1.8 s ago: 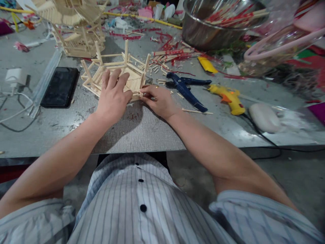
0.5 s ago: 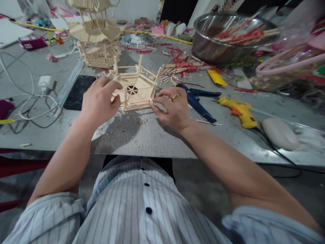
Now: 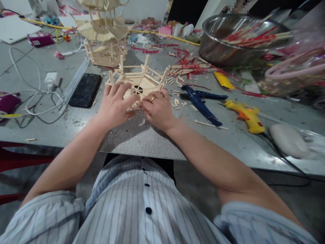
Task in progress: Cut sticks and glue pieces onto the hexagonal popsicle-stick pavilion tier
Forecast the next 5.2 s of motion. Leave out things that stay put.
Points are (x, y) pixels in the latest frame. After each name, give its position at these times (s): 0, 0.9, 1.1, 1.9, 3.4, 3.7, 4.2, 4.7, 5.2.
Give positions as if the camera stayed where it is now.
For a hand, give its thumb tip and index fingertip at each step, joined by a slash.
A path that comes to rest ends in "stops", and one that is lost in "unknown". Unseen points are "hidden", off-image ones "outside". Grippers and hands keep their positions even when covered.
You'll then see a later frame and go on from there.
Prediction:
left hand: (136, 111)/(136, 98) (136, 107)/(134, 104) (137, 108)/(134, 103) (139, 107)/(133, 103) (136, 106)/(133, 101) (136, 106)/(131, 103) (136, 106)/(133, 101) (136, 106)/(134, 101) (137, 106)/(131, 103)
right hand: (139, 106)/(136, 107) (138, 105)/(136, 107) (139, 105)/(136, 107) (144, 109)/(142, 105) (155, 106)/(157, 105) (155, 107)/(157, 106) (155, 106)/(157, 107) (156, 107)/(157, 106) (157, 107)/(156, 102)

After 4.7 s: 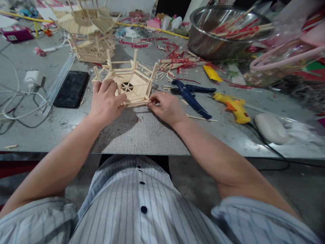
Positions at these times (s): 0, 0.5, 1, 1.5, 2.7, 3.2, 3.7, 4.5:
yellow hot glue gun: (233, 106) (233, 106) (233, 106) (233, 106) (231, 104) (246, 67) (163, 100) (151, 112)
left hand: (127, 104)/(125, 99) (127, 104)/(121, 101) (126, 104)/(121, 100) (125, 105)/(121, 101) (104, 86)/(108, 83) (91, 76)/(95, 78) unknown
right hand: (147, 104)/(148, 103) (147, 104)/(147, 99) (147, 103)/(148, 99) (146, 106)/(145, 101) (226, 114)/(234, 112) (238, 85)/(236, 80) (155, 113)/(159, 107) (146, 119)/(150, 111)

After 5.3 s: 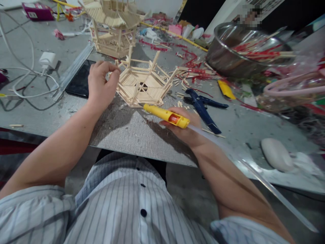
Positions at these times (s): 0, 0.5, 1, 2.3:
yellow hot glue gun: (169, 117) (193, 104) (205, 103) hidden
right hand: (159, 122)/(161, 115) (180, 109)/(181, 111) (199, 108)/(196, 115) unknown

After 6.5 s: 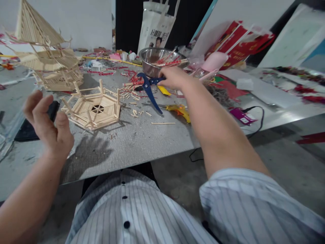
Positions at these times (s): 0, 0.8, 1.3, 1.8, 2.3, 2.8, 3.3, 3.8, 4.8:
yellow hot glue gun: (180, 112) (180, 112) (180, 112) (180, 112) (180, 112) (180, 112) (175, 102) (174, 106) (174, 106)
blue cutting pliers: (149, 85) (144, 100) (145, 102) (143, 101) (141, 101) (144, 114) (148, 117) (144, 117) (148, 116)
left hand: (65, 115)/(54, 95) (137, 115)/(136, 114) (138, 115)/(137, 113) (137, 114)/(136, 111) (131, 114)/(134, 113) (135, 121)/(135, 124) (139, 125)/(141, 126) (140, 134)/(142, 129) (106, 139)/(98, 133)
right hand: (159, 85)/(157, 81) (153, 115)/(149, 110) (156, 127)/(149, 119) (155, 125)/(151, 119) (165, 131)/(157, 124) (188, 116)/(189, 111) (178, 107)/(181, 106) (139, 106)/(136, 106) (121, 112)/(119, 98)

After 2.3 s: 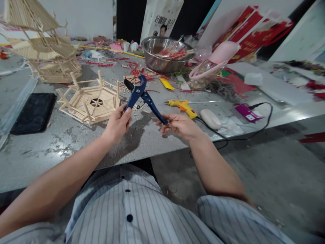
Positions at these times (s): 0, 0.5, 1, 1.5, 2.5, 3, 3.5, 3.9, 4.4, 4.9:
yellow hot glue gun: (184, 107) (182, 107) (177, 97) (176, 101) stops
blue cutting pliers: (141, 94) (144, 108) (147, 112) (139, 113) stops
left hand: (130, 109)/(133, 107) (134, 116)/(134, 119) (138, 120)/(140, 121) (139, 129)/(141, 124) (104, 134)/(96, 128) (85, 123)/(82, 122) (70, 117)/(69, 112) (72, 118)/(74, 110) (71, 121)/(76, 110) (71, 121)/(76, 109)
right hand: (165, 127)/(157, 120) (190, 112)/(192, 106) (180, 102)/(183, 101) (139, 100)/(136, 100) (120, 106)/(118, 91) (116, 118)/(111, 103) (116, 117)/(113, 104) (114, 119)/(114, 107) (118, 117)/(114, 106) (119, 117)/(114, 102)

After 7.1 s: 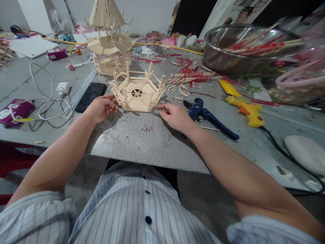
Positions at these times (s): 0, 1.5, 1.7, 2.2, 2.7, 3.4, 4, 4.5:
wooden stick pavilion with pointed roof: (111, 44) (111, 44) (111, 44) (111, 44) (109, 44) (108, 45) (120, 44) (121, 48)
left hand: (114, 106)/(121, 97) (105, 88)/(106, 99) (107, 93)/(107, 97) (95, 70)/(97, 69) (100, 60)/(99, 60) (99, 62)/(98, 66) (121, 72)/(125, 72) (103, 68)/(103, 64)
right hand: (161, 113)/(155, 111) (173, 102)/(168, 97) (171, 105)/(164, 99) (165, 106)/(160, 104) (165, 107)/(160, 107) (164, 108)/(160, 109) stops

